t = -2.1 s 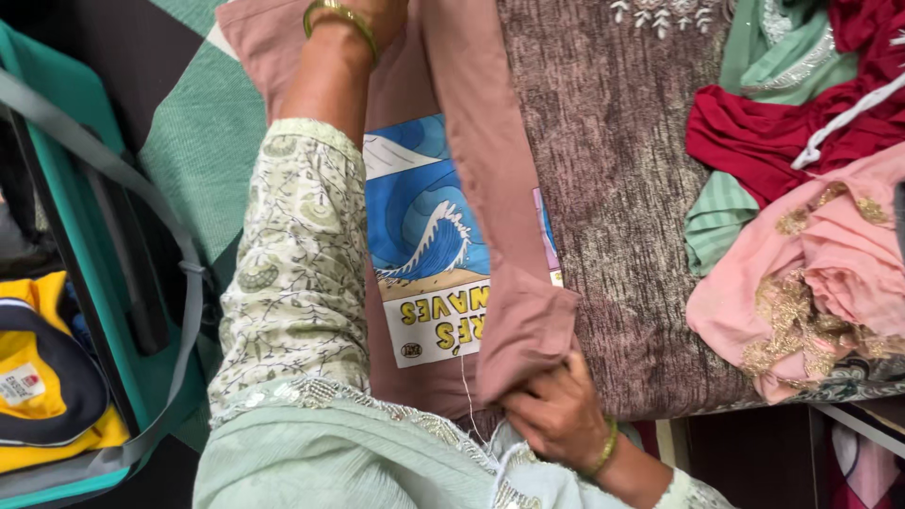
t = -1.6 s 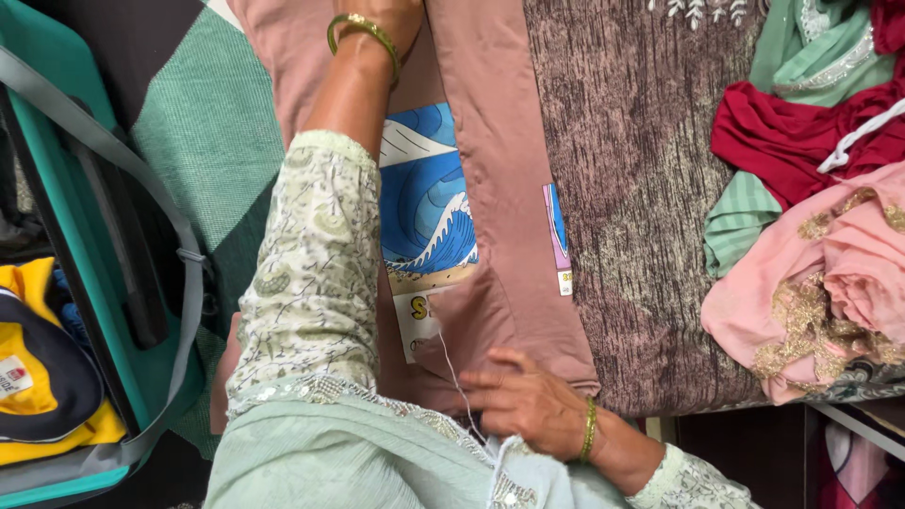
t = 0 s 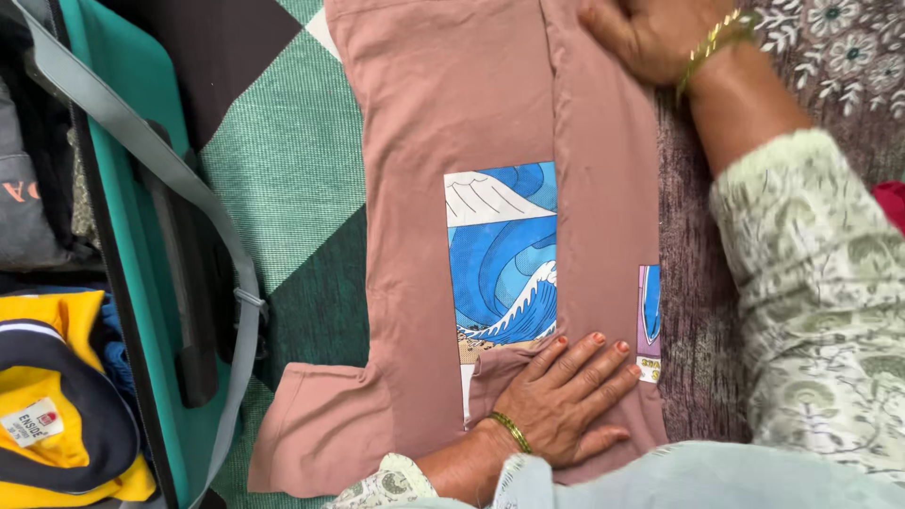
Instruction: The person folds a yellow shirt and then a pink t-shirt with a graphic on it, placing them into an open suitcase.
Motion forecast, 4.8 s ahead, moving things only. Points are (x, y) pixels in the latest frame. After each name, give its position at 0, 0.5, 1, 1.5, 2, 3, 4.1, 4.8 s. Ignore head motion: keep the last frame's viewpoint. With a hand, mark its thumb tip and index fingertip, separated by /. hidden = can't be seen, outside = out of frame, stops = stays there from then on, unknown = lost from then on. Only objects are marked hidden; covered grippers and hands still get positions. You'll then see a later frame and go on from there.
pink t-shirt with wave graphic: (502, 198) (499, 195) (497, 205) (502, 202) (489, 230) (548, 235) (501, 225) (526, 267)
left hand: (624, 430)/(631, 366) (609, 296)/(606, 253) (573, 227)/(549, 150) (592, 219)/(571, 147) (502, 360)/(468, 300) (503, 343)/(489, 331) (505, 468)/(508, 433) (454, 390)/(433, 355)

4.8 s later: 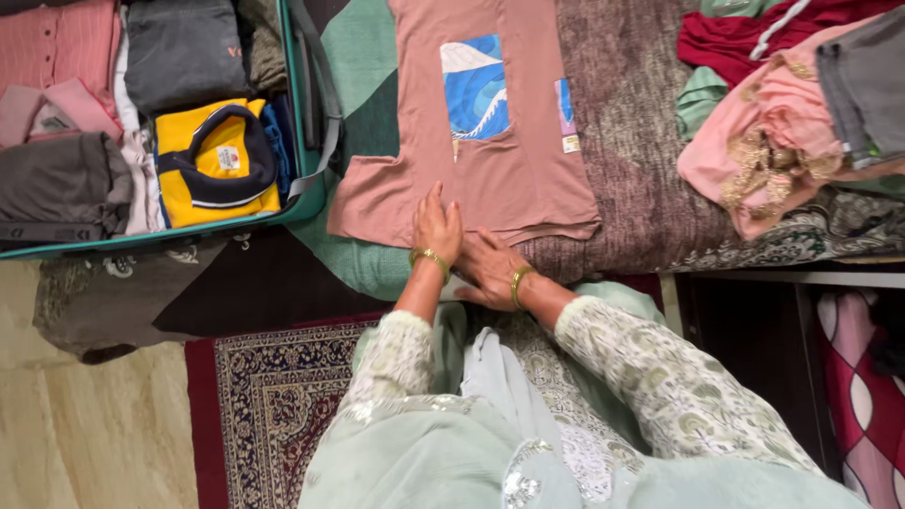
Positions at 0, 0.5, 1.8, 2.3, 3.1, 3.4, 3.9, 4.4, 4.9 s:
pink t-shirt with wave graphic: (481, 82) (489, 87) (498, 82) (492, 82) (487, 82) (486, 79) (479, 78) (482, 78) (492, 114)
left hand: (452, 205)/(437, 181) (468, 208)/(454, 206) (544, 221)/(554, 201) (540, 145)/(536, 134) (545, 231)/(547, 214) (547, 254)/(549, 238) (544, 249)/(555, 220) (538, 252)/(553, 238) (472, 299)/(479, 281)
right hand: (461, 288)/(454, 246) (569, 233)/(576, 203) (576, 181)/(579, 162) (578, 219)/(583, 183) (560, 145)/(569, 138) (521, 201)/(516, 167) (496, 158)/(503, 107) (539, 206)/(546, 162) (591, 305)/(586, 258)

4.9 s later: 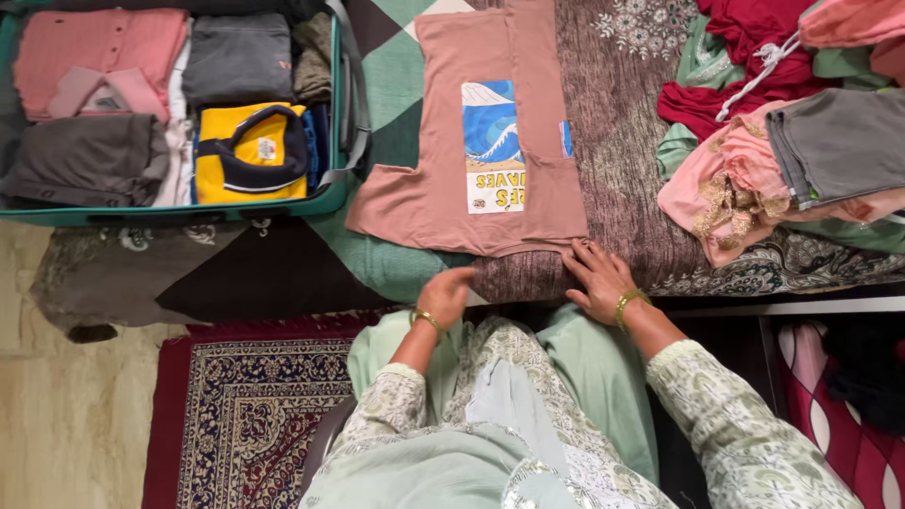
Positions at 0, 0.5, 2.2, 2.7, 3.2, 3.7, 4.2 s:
left hand: (464, 285)/(472, 269) (436, 244)/(442, 255) (519, 263)/(525, 261) (510, 261)/(515, 251) (490, 266)/(503, 234) (507, 222)/(505, 193) (517, 237)/(500, 197)
right hand: (569, 294)/(566, 253) (522, 178)/(510, 170) (501, 90)/(508, 80) (513, 219)/(519, 210) (581, 238)/(589, 238) (507, 215)/(514, 185) (541, 218)/(565, 182)

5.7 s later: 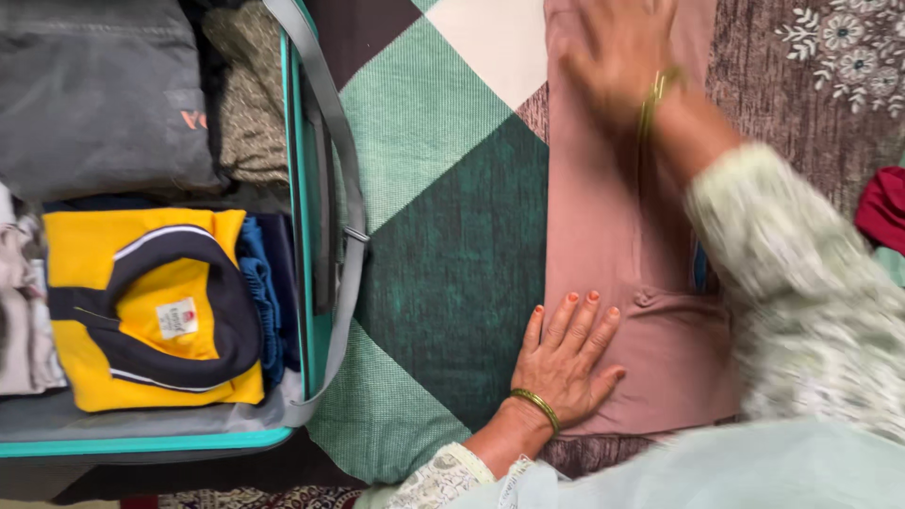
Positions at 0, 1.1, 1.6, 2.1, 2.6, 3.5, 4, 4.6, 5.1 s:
pink t-shirt with wave graphic: (622, 205) (622, 207) (623, 206) (613, 199) (611, 210) (632, 194) (641, 270) (626, 228) (620, 248)
left hand: (619, 373)/(614, 312) (624, 371)/(614, 307) (620, 366)/(611, 305) (605, 363)/(598, 302) (590, 358)/(589, 297) (529, 430)/(491, 349) (528, 427)/(486, 343) (527, 420)/(489, 339) (556, 351)/(545, 309)
right hand: (571, 52)/(579, 9) (527, 83)/(547, 14) (543, 160)/(557, 86) (572, 86)/(596, 38) (601, 353)/(645, 292) (720, 362)/(736, 358) (585, 410)/(594, 401) (559, 333)/(609, 277) (580, 439)/(605, 395)

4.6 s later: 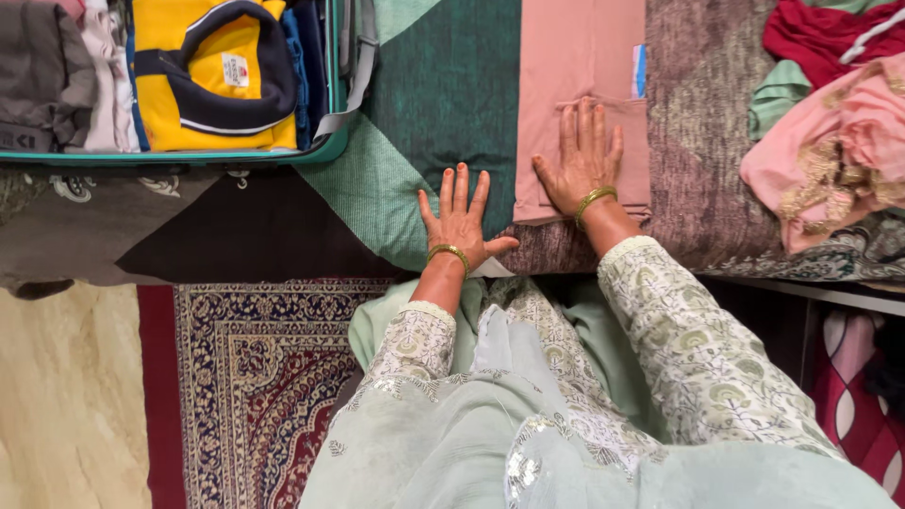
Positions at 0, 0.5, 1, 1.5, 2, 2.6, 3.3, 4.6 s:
pink t-shirt with wave graphic: (583, 49) (576, 50) (583, 43) (576, 51) (573, 49) (613, 50) (595, 49) (563, 64)
left hand: (516, 243)/(482, 171) (534, 153)/(525, 120) (564, 107)/(555, 86) (565, 243)/(568, 209) (566, 247)/(571, 209) (523, 242)/(523, 218) (511, 214)/(501, 208) (568, 239)/(572, 202)
right hand: (538, 156)/(574, 105) (558, 237)/(575, 185) (569, 249)/(579, 196) (533, 167)/(536, 109) (545, 153)/(553, 100) (587, 262)/(586, 222) (552, 265)/(537, 215) (534, 160)/(516, 116)

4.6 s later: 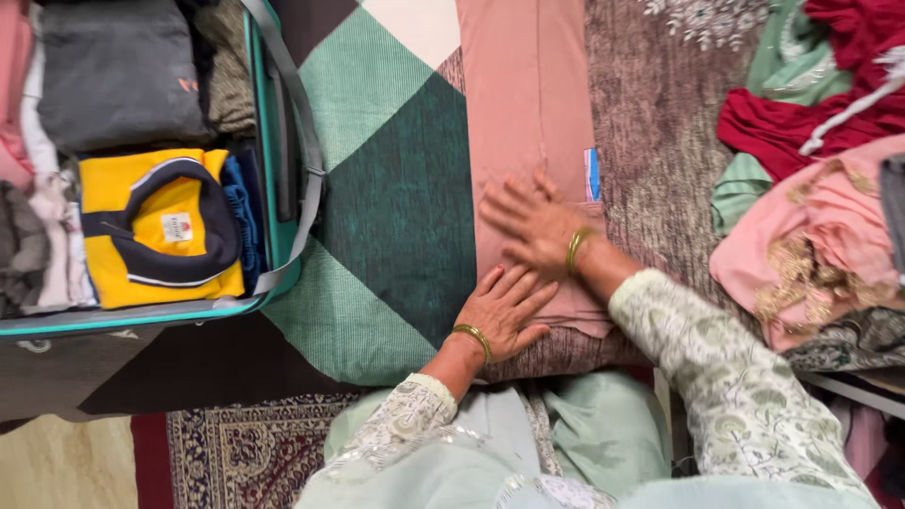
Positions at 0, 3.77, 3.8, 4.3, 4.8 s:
pink t-shirt with wave graphic: (530, 148) (526, 120) (527, 120) (526, 156) (551, 149)
right hand: (507, 246)/(485, 202) (503, 153)/(528, 88) (504, 150)/(529, 86) (500, 308)/(503, 254) (554, 372)/(546, 325)

